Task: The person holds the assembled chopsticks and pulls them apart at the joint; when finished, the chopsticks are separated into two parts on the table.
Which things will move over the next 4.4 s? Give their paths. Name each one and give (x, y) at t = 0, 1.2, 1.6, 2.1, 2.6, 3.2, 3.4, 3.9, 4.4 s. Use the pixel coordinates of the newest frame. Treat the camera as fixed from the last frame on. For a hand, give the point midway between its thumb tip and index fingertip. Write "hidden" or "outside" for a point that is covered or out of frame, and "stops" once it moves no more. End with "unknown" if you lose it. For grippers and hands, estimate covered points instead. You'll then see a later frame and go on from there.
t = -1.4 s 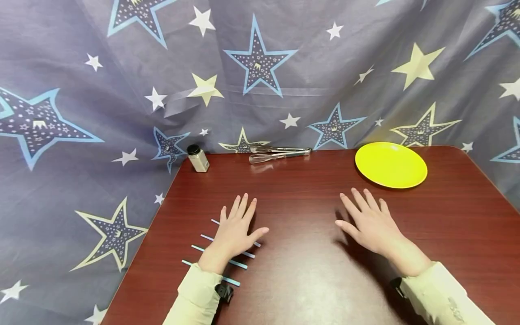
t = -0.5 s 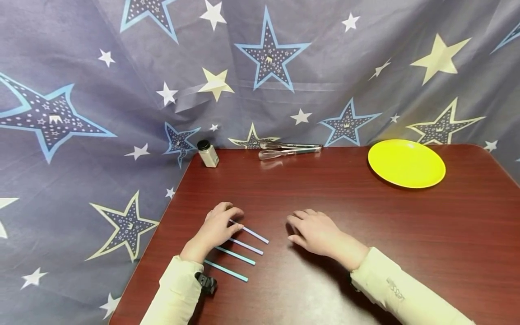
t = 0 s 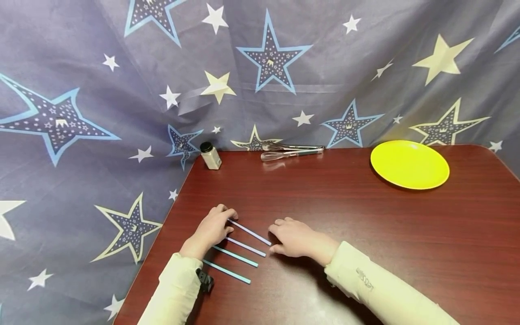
purple chopstick tip half: (238, 226) (263, 225) (285, 227) (308, 232) (318, 237) (311, 225) (309, 224) (305, 207) (305, 201)
purple chopstick handle half: (260, 238) (291, 225) (316, 226) (340, 234) (348, 239) (360, 234) (361, 233) (367, 238) (365, 247)
left hand: (231, 223) (254, 226) (281, 225) (313, 231) (324, 236) (314, 225) (309, 223) (300, 207) (301, 201)
right hand: (266, 242) (295, 224) (317, 226) (326, 235) (334, 239) (339, 232) (340, 231) (348, 239) (348, 247)

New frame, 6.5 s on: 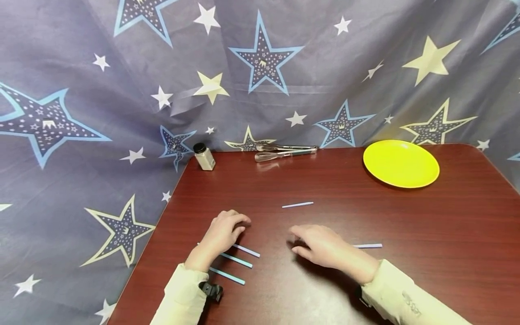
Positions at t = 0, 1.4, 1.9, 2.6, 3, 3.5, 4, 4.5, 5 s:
purple chopstick tip half: hidden (229, 237) (241, 231) (271, 233) (287, 232) (303, 231) (308, 235) (308, 232) (304, 224)
purple chopstick handle half: (248, 251) (255, 248) (266, 239) (296, 236) (315, 233) (330, 233) (336, 236) (337, 232) (352, 230)
left hand: (242, 225) (223, 236) (231, 229) (268, 232) (287, 232) (307, 231) (314, 235) (315, 232) (303, 223)
right hand: (287, 242) (262, 256) (270, 243) (287, 236) (299, 233) (313, 234) (320, 237) (319, 234) (330, 230)

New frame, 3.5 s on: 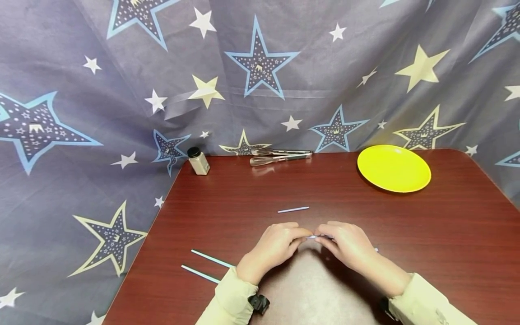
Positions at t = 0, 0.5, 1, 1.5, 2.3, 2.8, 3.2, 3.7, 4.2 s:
purple chopstick tip half: (300, 237) (306, 240) (305, 237) (301, 229) (299, 212) stops
purple chopstick handle half: (329, 238) (335, 242) (335, 238) (349, 236) (354, 243) (356, 246) stops
left hand: (304, 236) (311, 240) (312, 237) (300, 228) (292, 211) stops
right hand: (311, 239) (317, 242) (316, 239) (326, 235) (344, 243) (345, 245) stops

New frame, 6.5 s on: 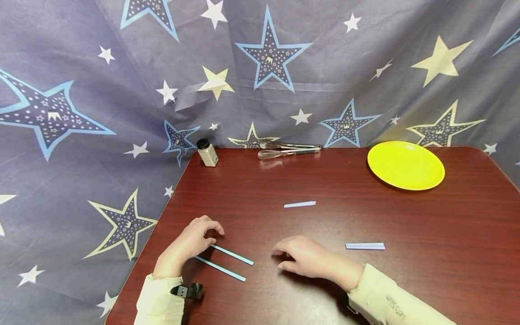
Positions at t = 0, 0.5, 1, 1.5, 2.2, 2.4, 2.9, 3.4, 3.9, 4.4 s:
teal chopstick tip half: (217, 247) (217, 247) (237, 248) (245, 244) (269, 235) (278, 233) (297, 232) (307, 233) stops
teal chopstick handle half: (240, 258) (241, 258) (262, 254) (270, 254) (296, 239) (306, 235) (326, 234) (336, 235) stops
left hand: (213, 237) (208, 245) (226, 245) (235, 239) (264, 234) (276, 231) (299, 231) (308, 233) stops
right hand: (270, 259) (264, 261) (267, 262) (271, 257) (282, 240) (290, 237) (312, 235) (320, 235) stops

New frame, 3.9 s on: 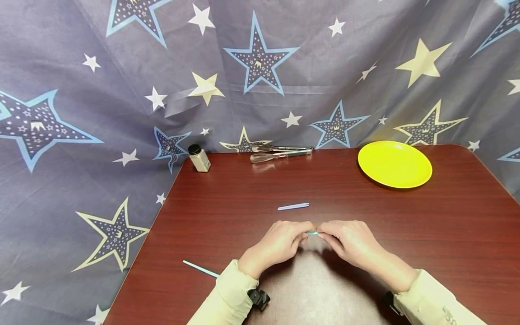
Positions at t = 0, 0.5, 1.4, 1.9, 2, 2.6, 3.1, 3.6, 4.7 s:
teal chopstick tip half: (301, 233) (301, 233) (298, 228) (295, 210) (296, 209) (297, 209) (298, 209) (297, 208) (292, 208)
teal chopstick handle half: (329, 235) (330, 235) (348, 228) (354, 230) (354, 234) (355, 238) (356, 239) (357, 242) hidden
left hand: (303, 236) (304, 236) (296, 228) (288, 210) (288, 208) (289, 205) (288, 203) (288, 202) (273, 236)
right hand: (314, 236) (315, 237) (328, 227) (345, 232) (343, 235) (344, 238) (346, 237) (347, 238) (310, 241)

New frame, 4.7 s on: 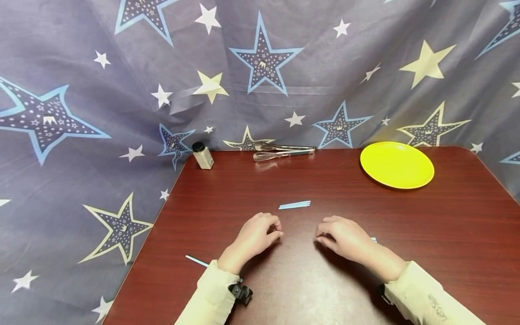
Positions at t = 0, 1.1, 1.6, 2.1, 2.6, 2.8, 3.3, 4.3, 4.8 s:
teal chopstick tip half: (197, 261) (197, 261) (206, 262) (212, 270) (214, 277) (219, 274) (228, 258) (281, 243) (295, 235)
teal chopstick handle half: hidden (228, 275) (233, 269) (240, 277) (242, 278) (247, 271) (257, 253) (309, 242) (324, 236)
left hand: (275, 233) (210, 252) (198, 261) (202, 262) (209, 268) (211, 273) (220, 260) (286, 242) (301, 235)
right hand: (312, 239) (248, 273) (241, 278) (244, 282) (246, 276) (249, 270) (262, 251) (294, 245) (306, 238)

